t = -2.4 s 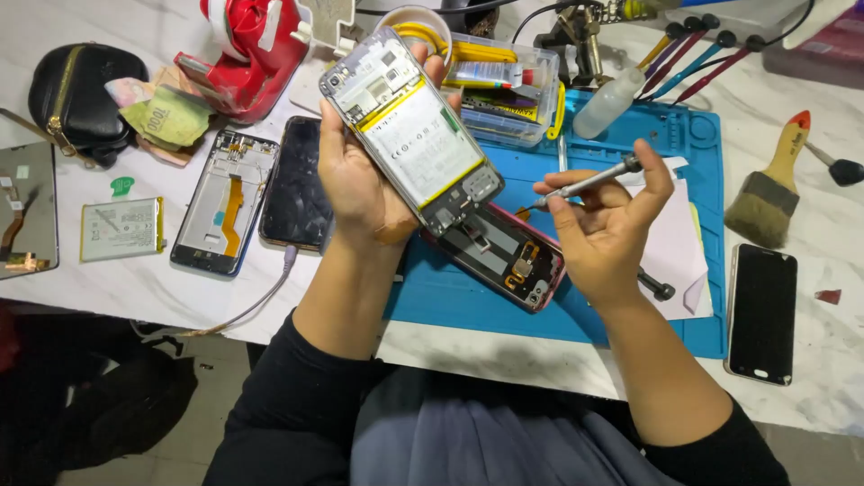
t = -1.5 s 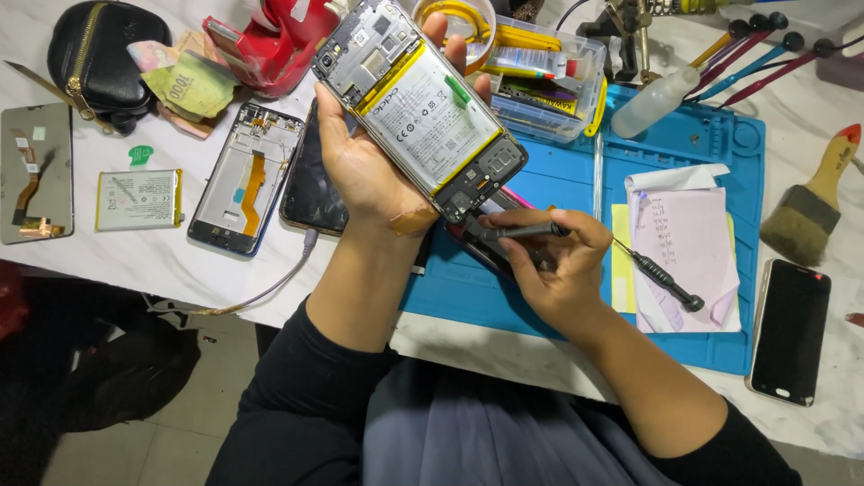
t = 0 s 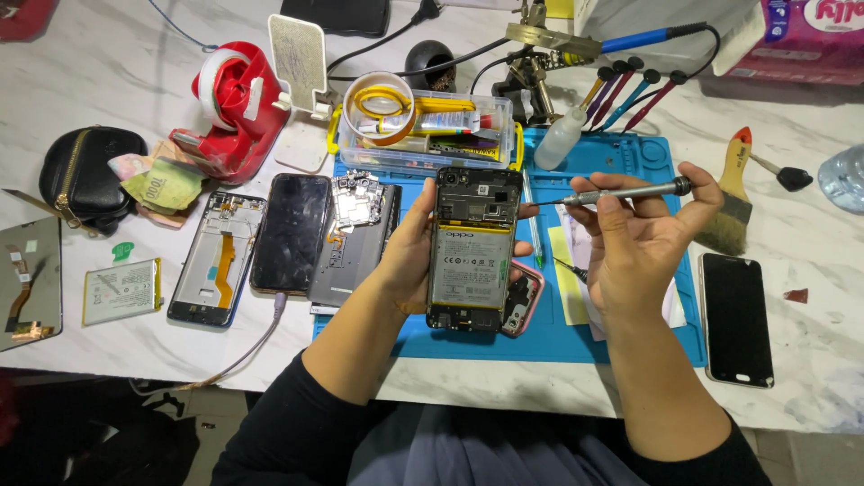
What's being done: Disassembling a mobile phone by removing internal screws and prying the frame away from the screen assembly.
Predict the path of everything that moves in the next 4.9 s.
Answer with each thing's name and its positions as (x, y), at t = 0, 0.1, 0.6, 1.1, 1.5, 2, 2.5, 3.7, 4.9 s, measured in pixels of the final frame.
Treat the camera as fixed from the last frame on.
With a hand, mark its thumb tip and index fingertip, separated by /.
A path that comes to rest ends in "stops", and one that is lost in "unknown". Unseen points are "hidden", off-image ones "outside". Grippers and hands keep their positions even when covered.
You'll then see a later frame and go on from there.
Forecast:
opened OPPO phone with exposed battery: (474, 250) (473, 250) (477, 253) (476, 253) (477, 255) (478, 254) (479, 256) (492, 266) (504, 284)
silver precision screwdriver: (614, 194) (615, 195) (620, 194) (622, 196) (622, 196) (627, 197) (628, 199) (640, 223) (584, 248)
left hand: (428, 180)/(519, 191) (428, 180)/(518, 192) (434, 182)/(526, 197) (434, 182)/(525, 200) (435, 184)/(526, 202) (437, 186)/(527, 203) (439, 188)/(526, 204) (459, 196)/(543, 225) (490, 222)/(556, 249)
right hand: (606, 194)/(672, 173) (604, 194)/(670, 173) (610, 193)/(677, 168) (612, 195)/(679, 168) (610, 194)/(678, 168) (616, 196)/(684, 172) (612, 199)/(684, 174) (627, 222)/(721, 211) (568, 250)/(644, 252)

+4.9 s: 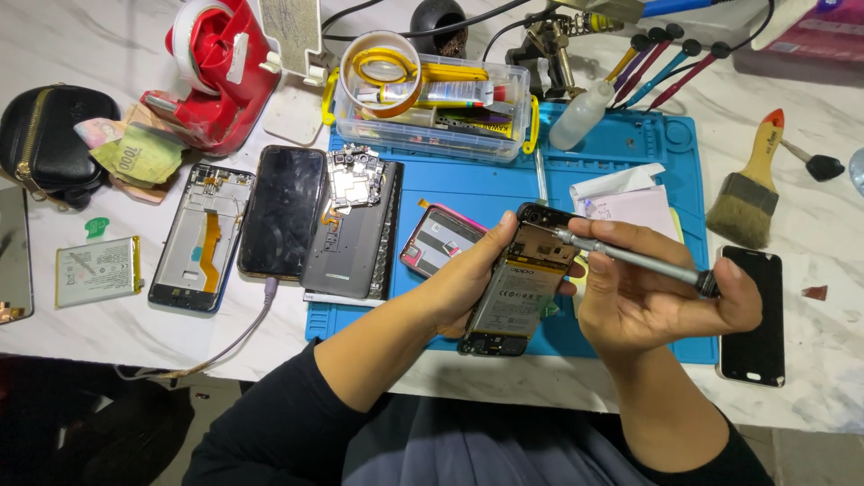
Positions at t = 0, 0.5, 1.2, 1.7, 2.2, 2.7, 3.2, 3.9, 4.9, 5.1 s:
opened OPPO phone with exposed battery: (520, 281) (520, 281) (515, 288) (516, 292) (514, 297) (510, 289) (516, 295) (517, 297) (519, 301) (528, 303)
silver precision screwdriver: (628, 257) (611, 271) (615, 267) (598, 298) (604, 301) (586, 287) (604, 288) (628, 295) (612, 295) (689, 274)
left hand: (508, 213)/(578, 243) (508, 217)/(570, 257) (535, 211)/(566, 257) (534, 229)/(560, 271) (539, 228)/(557, 270) (529, 218)/(555, 265) (536, 224)/(565, 274) (527, 236)/(576, 278) (545, 236)/(567, 279) (523, 238)/(589, 277)
right hand: (605, 255)/(709, 269) (589, 265)/(678, 299) (581, 268)/(711, 298) (558, 286)/(674, 341) (556, 286)/(665, 371) (558, 277)/(661, 332) (581, 295)/(694, 366) (587, 277)/(700, 333) (555, 266)/(713, 357) (628, 239)/(810, 299)

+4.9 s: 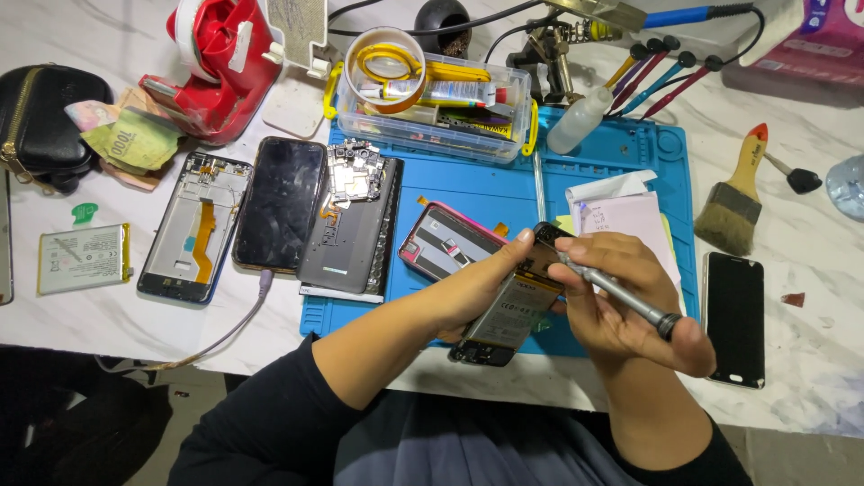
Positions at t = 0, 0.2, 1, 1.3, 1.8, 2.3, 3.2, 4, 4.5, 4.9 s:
opened OPPO phone with exposed battery: (518, 296) (527, 298) (473, 232) (330, 153) (312, 151) (333, 156) (516, 271) (519, 280) stops
silver precision screwdriver: (614, 288) (688, 269) (617, 200) (507, 234) (471, 251) (461, 251) (627, 208) (630, 207) (621, 209) (619, 209)
left hand: (548, 231)/(564, 277) (525, 234)/(586, 274) (406, 161)/(530, 175) (239, 160)/(327, 81) (220, 170)/(310, 90) (239, 166)/(323, 90) (493, 198)/(566, 225) (505, 208)/(571, 234) stops
right hand: (557, 261)/(714, 345) (628, 236)/(805, 292) (588, 197)/(691, 179) (488, 244)/(539, 222) (456, 262)/(497, 244) (450, 261)/(489, 239) (617, 206)/(695, 200) (622, 204)/(695, 196) (609, 210)/(685, 198) (604, 208)/(679, 200)

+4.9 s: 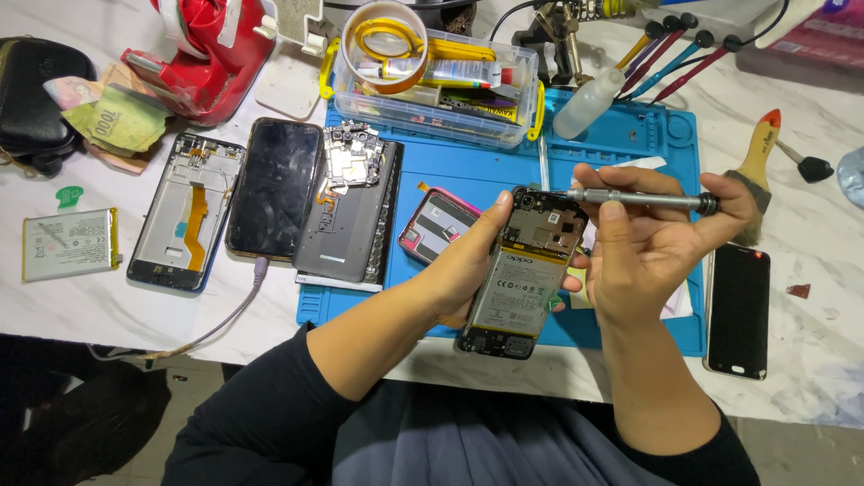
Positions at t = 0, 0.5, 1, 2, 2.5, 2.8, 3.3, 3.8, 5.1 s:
opened OPPO phone with exposed battery: (524, 274) (522, 271) (498, 237) (500, 239) (503, 238) (504, 238) (504, 239) (503, 237) (508, 246)
silver precision screwdriver: (630, 198) (633, 199) (639, 205) (662, 204) (667, 204) (668, 203) (665, 207) (663, 207) (667, 193)
left hand: (503, 192)/(581, 223) (501, 190)/(576, 220) (517, 203)/(538, 193) (496, 196)/(558, 182) (496, 196)/(557, 184) (491, 192)/(557, 184) (490, 191)/(555, 184) (489, 188)/(553, 180) (497, 192)/(560, 194)
right hand: (614, 197)/(697, 189) (619, 201)/(697, 190) (621, 201)/(704, 196) (642, 196)/(727, 202) (641, 197)/(731, 204) (645, 195)/(733, 203) (641, 198)/(729, 206) (644, 202)/(733, 208) (647, 189)/(734, 170)

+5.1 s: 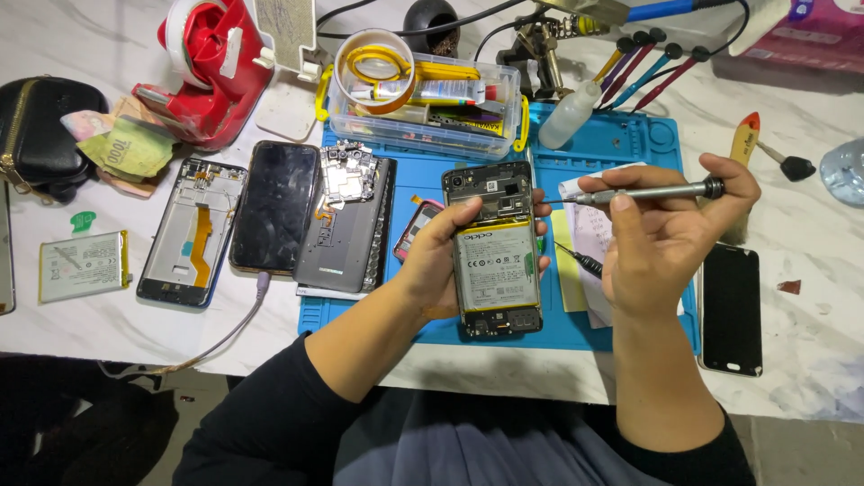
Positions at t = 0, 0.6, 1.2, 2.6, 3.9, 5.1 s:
opened OPPO phone with exposed battery: (494, 251) (494, 252) (494, 252) (428, 244) (416, 241) (483, 306)
silver precision screwdriver: (637, 194) (636, 197) (640, 200) (605, 204) (567, 207) (548, 254)
left hand: (480, 200)/(541, 200) (485, 202)/(541, 199) (485, 203)/(543, 202) (399, 193)/(451, 180) (353, 181)/(436, 176) (461, 233)/(529, 260)
right hand: (620, 192)/(694, 171) (618, 194)/(692, 173) (618, 197)/(690, 182) (572, 210)/(652, 186) (542, 215)/(604, 176) (527, 260)/(597, 272)

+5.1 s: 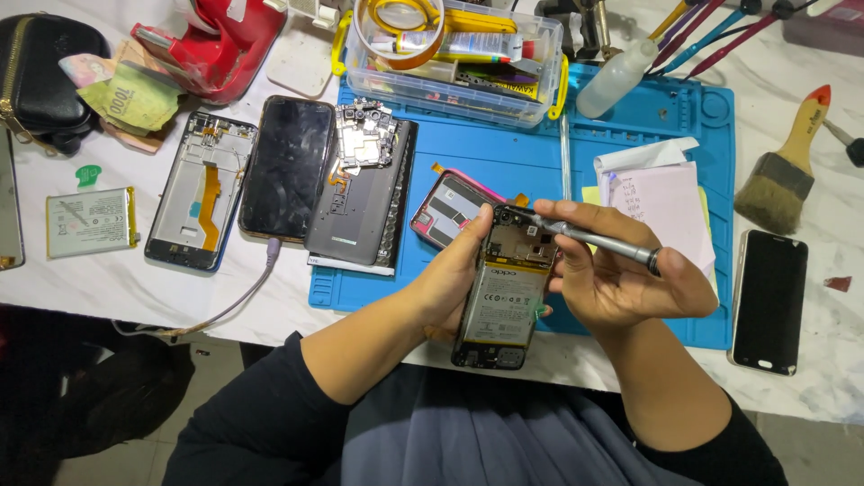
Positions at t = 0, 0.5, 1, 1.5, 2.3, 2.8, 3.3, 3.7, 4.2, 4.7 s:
opened OPPO phone with exposed battery: (505, 288) (505, 287) (507, 289) (505, 290) (503, 296) (501, 315) stops
silver precision screwdriver: (594, 239) (597, 239) (590, 239) (580, 244) (595, 236) (589, 239) (591, 228) (605, 219) (594, 241) (610, 243)
left hand: (487, 207)/(558, 240) (488, 208)/(559, 233) (490, 208)/(562, 241) (491, 219)/(553, 236) (497, 213)/(558, 242) (507, 226)/(568, 273) (503, 218)/(573, 285) (508, 226)/(577, 289) (503, 222)/(570, 280) (511, 231)/(573, 292)
right hand: (564, 243)/(656, 265) (568, 241)/(658, 262) (568, 243)/(658, 268) (558, 251)/(665, 271) (558, 243)/(680, 240) (559, 248)/(670, 241) (652, 226)/(556, 211) (583, 240)/(669, 213) (580, 260)/(654, 253) (567, 248)/(687, 248)

